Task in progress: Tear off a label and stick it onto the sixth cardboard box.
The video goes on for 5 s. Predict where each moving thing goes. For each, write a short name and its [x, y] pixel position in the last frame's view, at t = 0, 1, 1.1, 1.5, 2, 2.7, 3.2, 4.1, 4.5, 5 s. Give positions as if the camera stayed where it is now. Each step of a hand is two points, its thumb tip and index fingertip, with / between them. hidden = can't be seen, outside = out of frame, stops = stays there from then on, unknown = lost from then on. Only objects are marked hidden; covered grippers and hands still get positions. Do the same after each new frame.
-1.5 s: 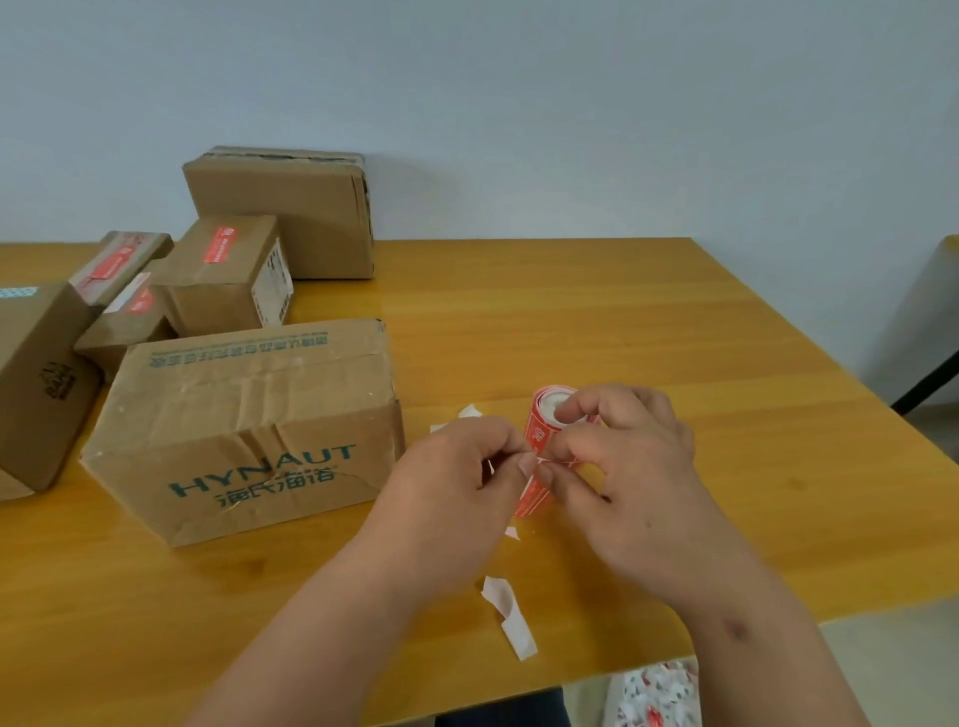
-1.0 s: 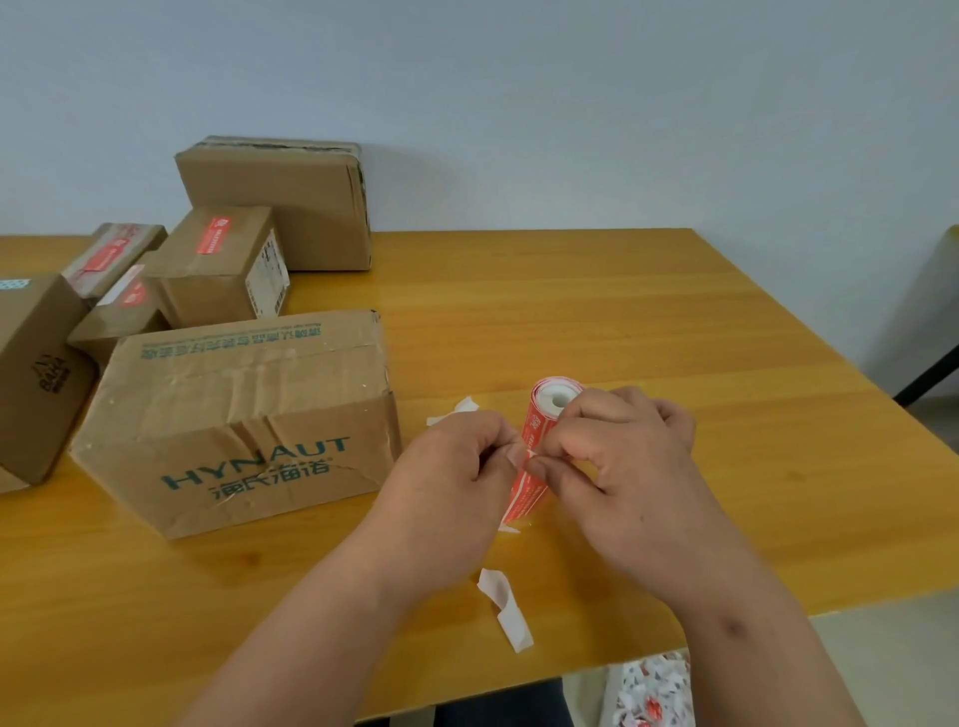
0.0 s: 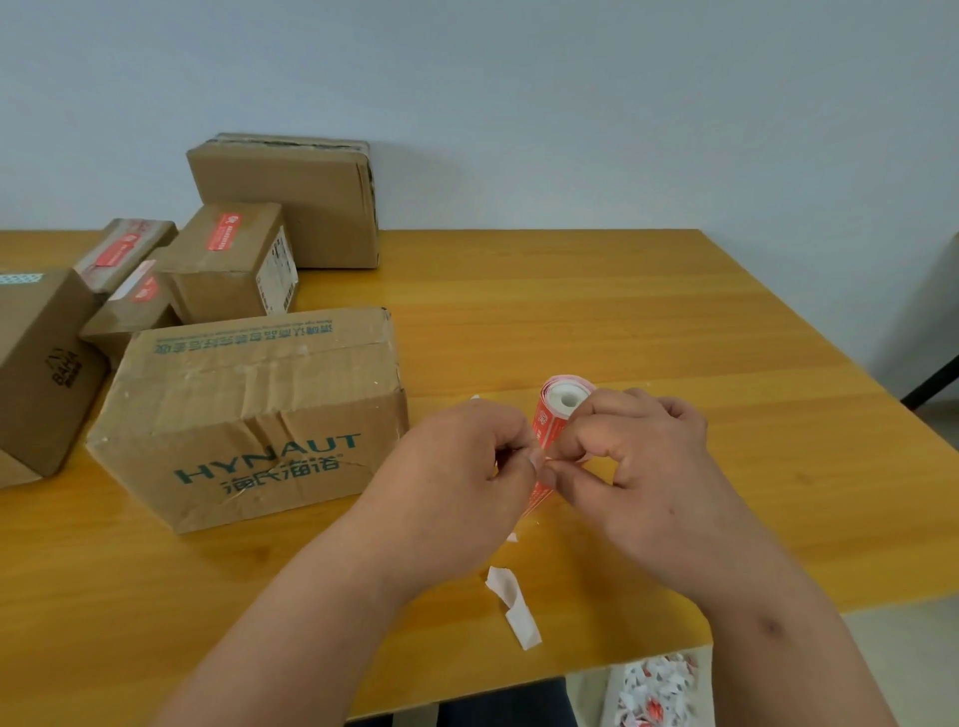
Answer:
red label: [533, 480] [510, 502] [513, 493] [514, 481] [519, 468] [528, 453] [527, 452] [530, 443] [532, 434] [537, 430]
left hand: [534, 447]/[527, 484] [539, 446]/[522, 489] [543, 439]/[524, 481] [542, 428]/[537, 468] [538, 439]/[530, 473] [549, 426]/[540, 455] [543, 433]/[524, 481] [538, 430]/[531, 475] [540, 418]/[536, 461] [539, 416]/[532, 465]
right hand: [534, 471]/[542, 486] [521, 491]/[540, 477] [519, 486]/[532, 473] [532, 478]/[549, 480] [526, 480]/[543, 482] [517, 475]/[573, 488] [525, 471]/[552, 477] [519, 466]/[530, 461] [516, 466]/[553, 464] [530, 455]/[552, 460]

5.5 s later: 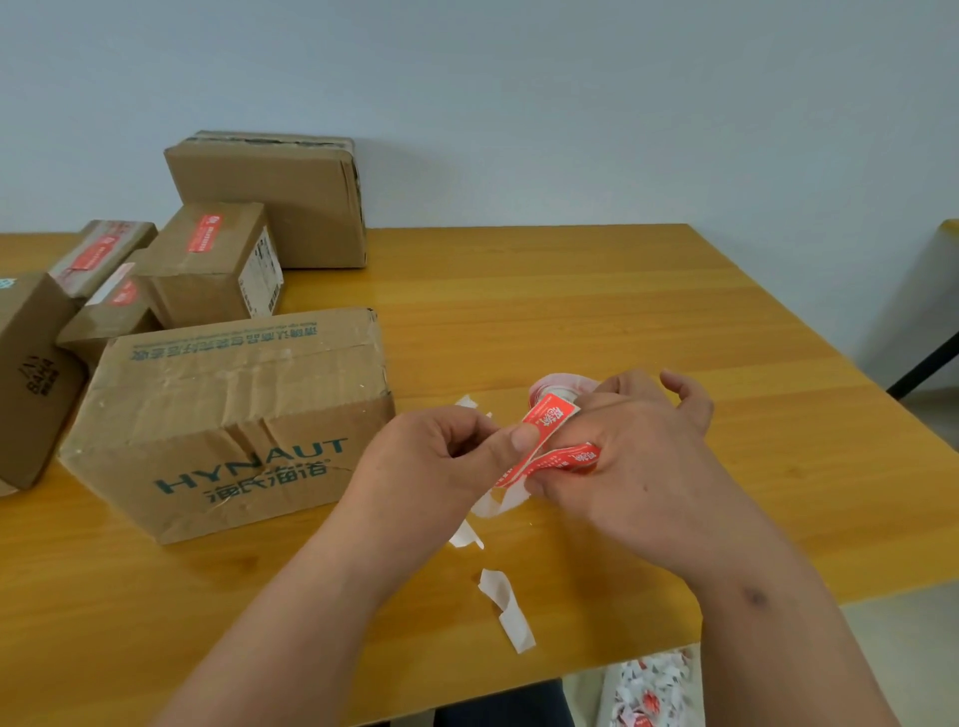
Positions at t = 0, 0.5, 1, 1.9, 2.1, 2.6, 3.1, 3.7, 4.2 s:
roll of red labels: [562, 418] [562, 419] [557, 423] [528, 457] stops
red label: [535, 435] [532, 427] [512, 414] [497, 401] [497, 403] [493, 412] [456, 417] [450, 469] [530, 424]
left hand: [540, 423]/[526, 467] [531, 428]/[522, 472] [516, 410]/[519, 449] [503, 395]/[505, 437] [504, 405]/[505, 451] [450, 494]/[473, 501] [422, 495]/[444, 512] [440, 462]/[449, 493] [399, 526]/[381, 551]
right hand: [518, 464]/[525, 453] [517, 461]/[523, 460] [522, 466]/[543, 476] [520, 414]/[517, 408] [489, 427]/[506, 450] [490, 451]/[497, 482] [450, 447]/[469, 483] [436, 475]/[435, 505] [560, 403]/[549, 442]

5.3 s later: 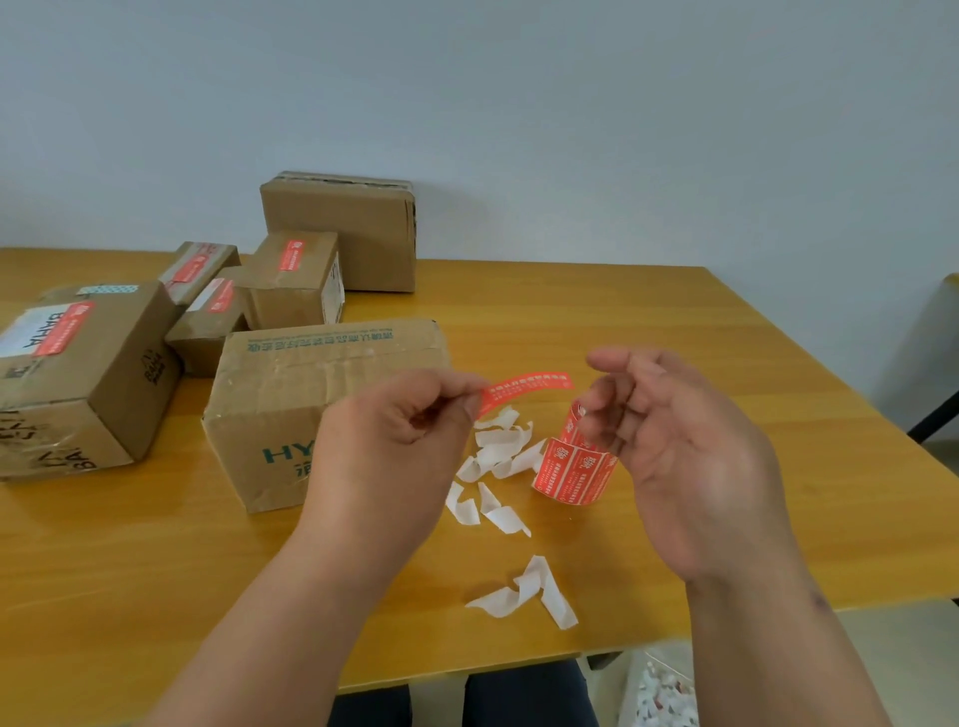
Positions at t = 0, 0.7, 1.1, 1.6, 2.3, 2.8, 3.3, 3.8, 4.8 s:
red label: [521, 387] [436, 378] [353, 310] [329, 318] [338, 350] [338, 359] stops
left hand: [482, 396]/[503, 386] [412, 369]/[411, 381] [335, 304]/[320, 324] [287, 319]/[287, 324] [296, 334]/[300, 317] [301, 338]/[301, 325] [303, 338]/[300, 321] [301, 347]/[275, 309] [316, 348]/[281, 298]
right hand: [624, 369]/[582, 363] [456, 357]/[453, 349] [365, 296]/[361, 280] [346, 301]/[362, 240] [376, 316]/[367, 325] [367, 324]/[371, 330] [366, 331]/[367, 338] [373, 333]/[379, 306] [357, 345]/[385, 309]

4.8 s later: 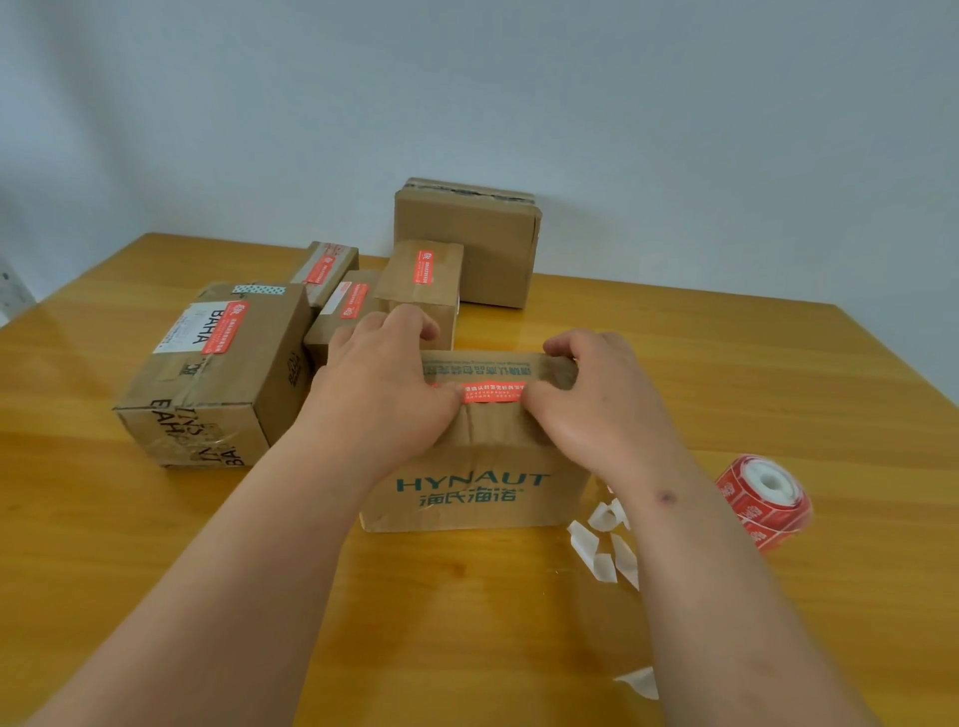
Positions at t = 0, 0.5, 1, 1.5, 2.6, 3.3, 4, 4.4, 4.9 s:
HYNAUT cardboard box: [474, 441] [474, 441] [474, 441] [474, 441] [474, 445] [474, 466] [421, 398] [364, 416] [328, 365]
red label: [485, 391] [478, 394] [477, 393] [477, 393] [477, 393] [470, 383] [402, 371] [364, 365] [324, 315]
left hand: [472, 377]/[439, 320] [458, 378]/[437, 328] [407, 376]/[426, 315] [482, 381]/[433, 317] [446, 371]/[433, 323] [442, 409]/[415, 364] [324, 340]/[312, 316] [310, 366]/[296, 355] [282, 341]/[273, 285]
right hand: [514, 379]/[536, 339] [492, 380]/[533, 337] [527, 369]/[536, 343] [478, 377]/[532, 338] [507, 359]/[536, 339] [539, 402]/[554, 359] [529, 434]/[526, 366] [432, 427]/[460, 358] [413, 380]/[413, 332]

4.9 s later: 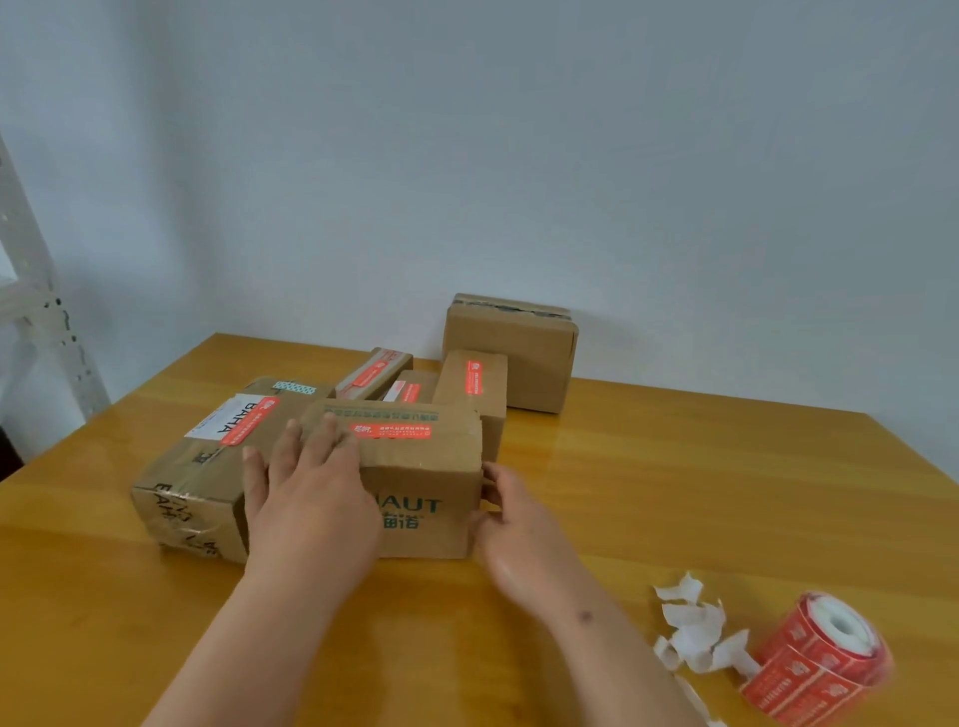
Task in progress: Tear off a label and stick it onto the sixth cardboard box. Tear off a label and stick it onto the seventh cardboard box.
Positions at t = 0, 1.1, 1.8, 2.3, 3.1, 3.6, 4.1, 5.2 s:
roll of red labels: [817, 661] [831, 651] [845, 649] [847, 653] [850, 650] [853, 651] [869, 648] [864, 643]
red label: hidden [802, 684] [818, 701] [814, 713] [818, 716] [819, 708] [830, 705] [820, 669]
left hand: [355, 460]/[348, 404] [798, 660]/[821, 655] [826, 653]/[821, 686] [828, 661]/[820, 691] [838, 667]/[860, 714] [834, 667]/[856, 707] [864, 662]/[864, 703] [846, 626]/[818, 664]
right hand: [473, 498]/[471, 449] [800, 671]/[807, 654] [832, 678]/[844, 702] [850, 696]/outside [852, 698]/[890, 726] [846, 694]/outside [858, 706]/[871, 704] [845, 689]/[849, 676]

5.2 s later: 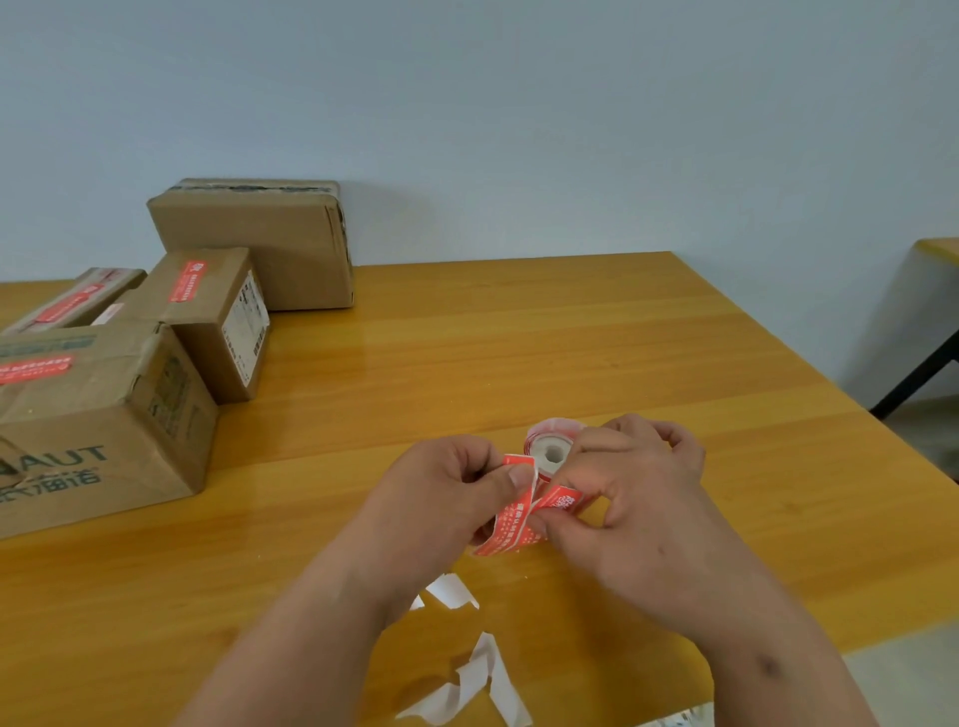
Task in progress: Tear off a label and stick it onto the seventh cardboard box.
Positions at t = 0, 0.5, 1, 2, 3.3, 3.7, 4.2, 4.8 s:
roll of red labels: [551, 471] [552, 467] [556, 473] [556, 467] [551, 480] [551, 470] [549, 492] [549, 492]
red label: [511, 507] [510, 492] [521, 484] [518, 469] [530, 452] [518, 436] [482, 414] [453, 431]
left hand: [533, 459]/[518, 501] [531, 476]/[520, 505] [540, 465]/[527, 490] [527, 475]/[525, 474] [521, 484]/[509, 429] [509, 474]/[494, 431] [475, 451]/[469, 419] [441, 482]/[434, 436]
right hand: [525, 520]/[540, 504] [514, 521]/[517, 502] [518, 532]/[558, 513] [509, 503]/[533, 504] [518, 491]/[556, 496] [525, 495]/[550, 504] [516, 465]/[532, 399] [458, 487]/[450, 521]

